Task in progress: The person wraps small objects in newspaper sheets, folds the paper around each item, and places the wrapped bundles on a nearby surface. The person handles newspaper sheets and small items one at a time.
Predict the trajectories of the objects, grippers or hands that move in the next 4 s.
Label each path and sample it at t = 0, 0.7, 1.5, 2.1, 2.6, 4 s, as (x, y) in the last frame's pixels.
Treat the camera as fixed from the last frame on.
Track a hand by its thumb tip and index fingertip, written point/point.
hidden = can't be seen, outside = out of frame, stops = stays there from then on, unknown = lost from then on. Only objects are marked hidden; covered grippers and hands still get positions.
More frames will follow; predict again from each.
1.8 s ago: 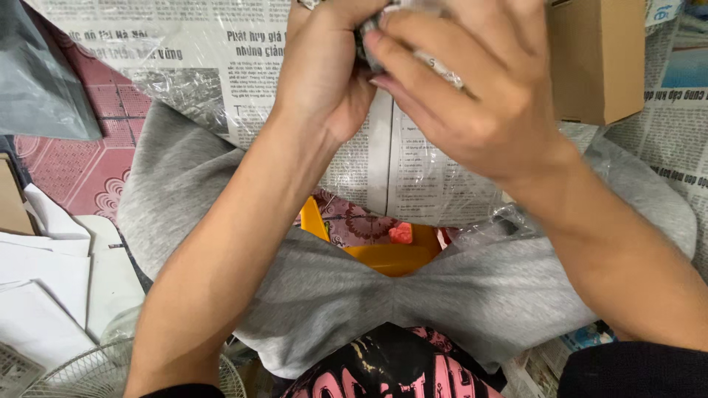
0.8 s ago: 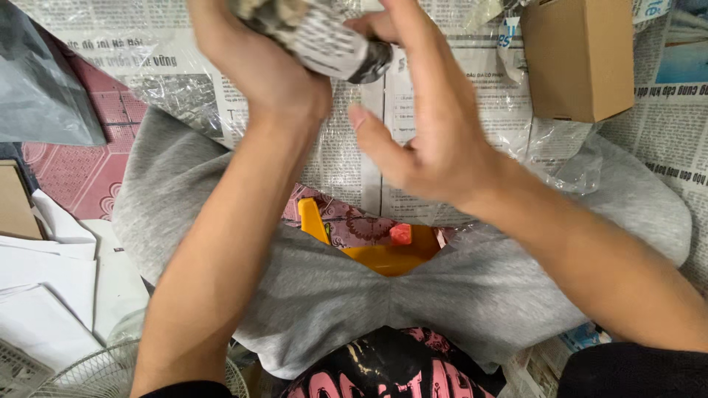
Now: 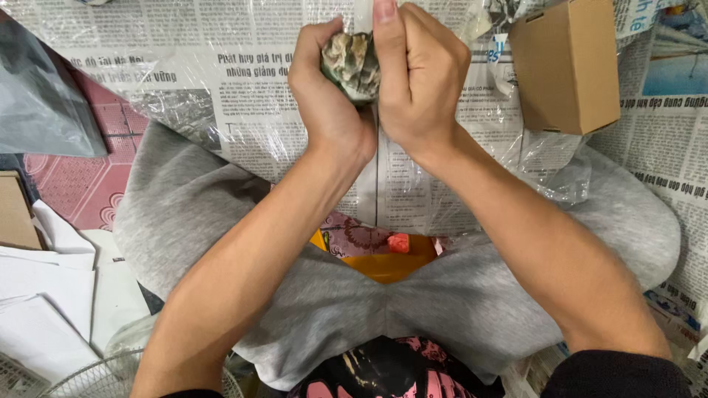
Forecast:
newspaper-wrapped bundle with green patch: (352, 66) (353, 60) (344, 66) (375, 48) (405, 60) (366, 13)
left hand: (326, 29)/(343, 38) (326, 2)/(342, 21) (317, 12)/(322, 41) (325, 20)/(367, 22) (360, 12)/(377, 70) outside
right hand: (386, 5)/(397, 60) (389, 18)/(369, 31) (346, 50)/(367, 58) (423, 1)/(392, 36) (439, 2)/(421, 49) outside/(372, 1)

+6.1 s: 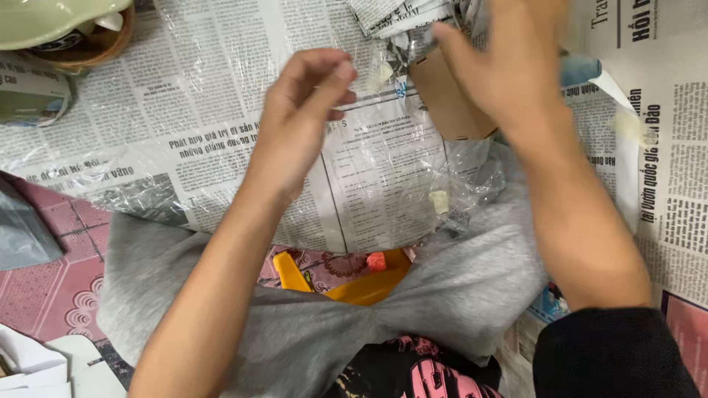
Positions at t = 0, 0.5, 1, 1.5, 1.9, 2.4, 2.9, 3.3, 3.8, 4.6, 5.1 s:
green newspaper sheet with red headline: hidden hidden hidden (318, 80) (315, 81) (326, 99) (342, 101) (339, 94) (310, 101) (306, 110) (259, 147)
left hand: (344, 71)/(349, 62) (405, 129)/(399, 115) (389, 119)/(359, 80) (350, 85)/(338, 48) (301, 79)/(295, 42) (312, 93)/(306, 77) (309, 96)/(290, 97) (293, 88)/(285, 100) (334, 122)/(286, 125) (241, 118)/(177, 55) (310, 107)/(256, 65)
right hand: (454, 38)/outside (409, 54)/(427, 33) (383, 46)/(378, 25) (353, 100)/(357, 63) (371, 64)/(365, 33) (362, 82)/(354, 42) (378, 41)/(385, 30) (391, 25)/(396, 9) (340, 89)/(339, 42) (388, 116)/(414, 14) (324, 191)/(341, 90)

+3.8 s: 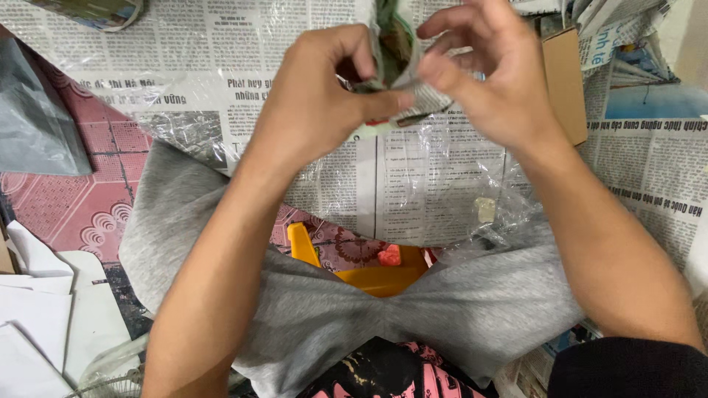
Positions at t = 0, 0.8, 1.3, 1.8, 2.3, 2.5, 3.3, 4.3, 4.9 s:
green newspaper sheet with red headline: (396, 66) (374, 78) (315, 107) (302, 111) (307, 112) (304, 116) stops
newspaper sheet with blue headline: hidden hidden hidden hidden (471, 37) (434, 58) (444, 40) (438, 27) (466, 26)
left hand: (408, 97)/(357, 88) (299, 71)/outside (375, 76)/(327, 17) (344, 144)/(338, 34) (326, 135)/(329, 35) (397, 104)/(382, 31) (418, 57)/(404, 65) (368, 31)/(344, 9) (347, 12)/(349, 4)
right hand: (426, 60)/(437, 6) (451, 104)/outside (374, 169)/(412, 65) (467, 70)/(474, 46) (469, 40)/(482, 4) (461, 49)/(468, 10) (480, 23)/(484, 12) (493, 20)/(501, 6) outside/(588, 29)

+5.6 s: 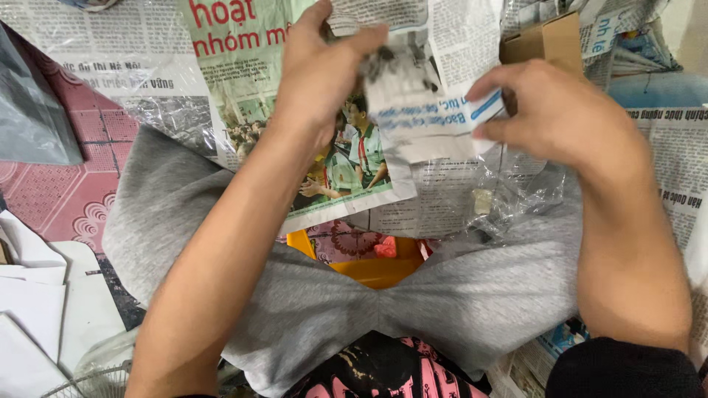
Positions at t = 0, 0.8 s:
left hand: (383, 35)/(356, 0) (375, 148)/(347, 29)
right hand: (481, 135)/(477, 96) (380, 153)/(374, 22)

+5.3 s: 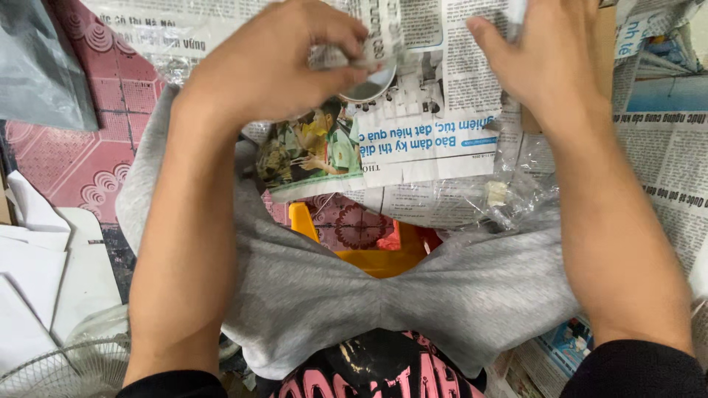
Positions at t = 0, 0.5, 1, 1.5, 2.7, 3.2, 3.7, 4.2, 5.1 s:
green newspaper sheet with red headline: (308, 149) (305, 148) (304, 148) (302, 149) (338, 172) (328, 167) (348, 173) (345, 174) (341, 161)
newspaper sheet with blue headline: (431, 94) (426, 95) (422, 97) (405, 110) (370, 101) (369, 108) (367, 100) (372, 104) (389, 103)

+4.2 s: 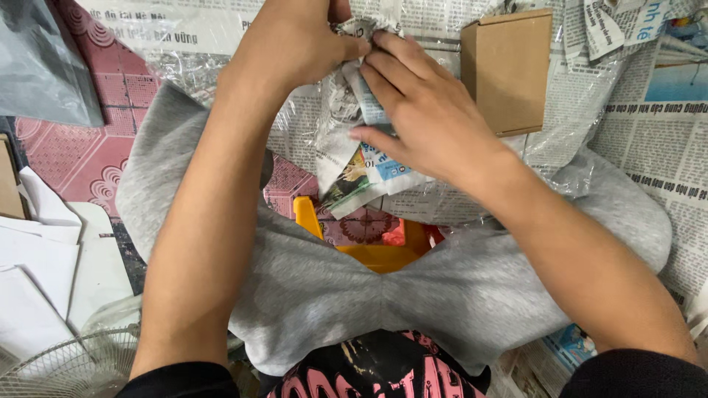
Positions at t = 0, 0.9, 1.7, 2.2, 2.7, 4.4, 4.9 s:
green newspaper sheet with red headline: (346, 171) (341, 158) (367, 159) (475, 124) (470, 123) (402, 63) (417, 81)
newspaper sheet with blue headline: (374, 99) (390, 98) (394, 86) (446, 54) (419, 66) (410, 45) (425, 53)
left hand: (362, 48)/(336, 21) (366, 47)/(408, 1) (361, 33)/(384, 2) (442, 75)/outside (410, 67)/(424, 18) (395, 34)/(385, 19) (401, 44)/(401, 11)
right hand: (355, 135)/(369, 67) (381, 97)/(381, 66) (416, 51)/(430, 38) (464, 9)/(489, 32) (425, 56)/(419, 40) (451, 41)/(454, 29) (439, 52)/(436, 17)

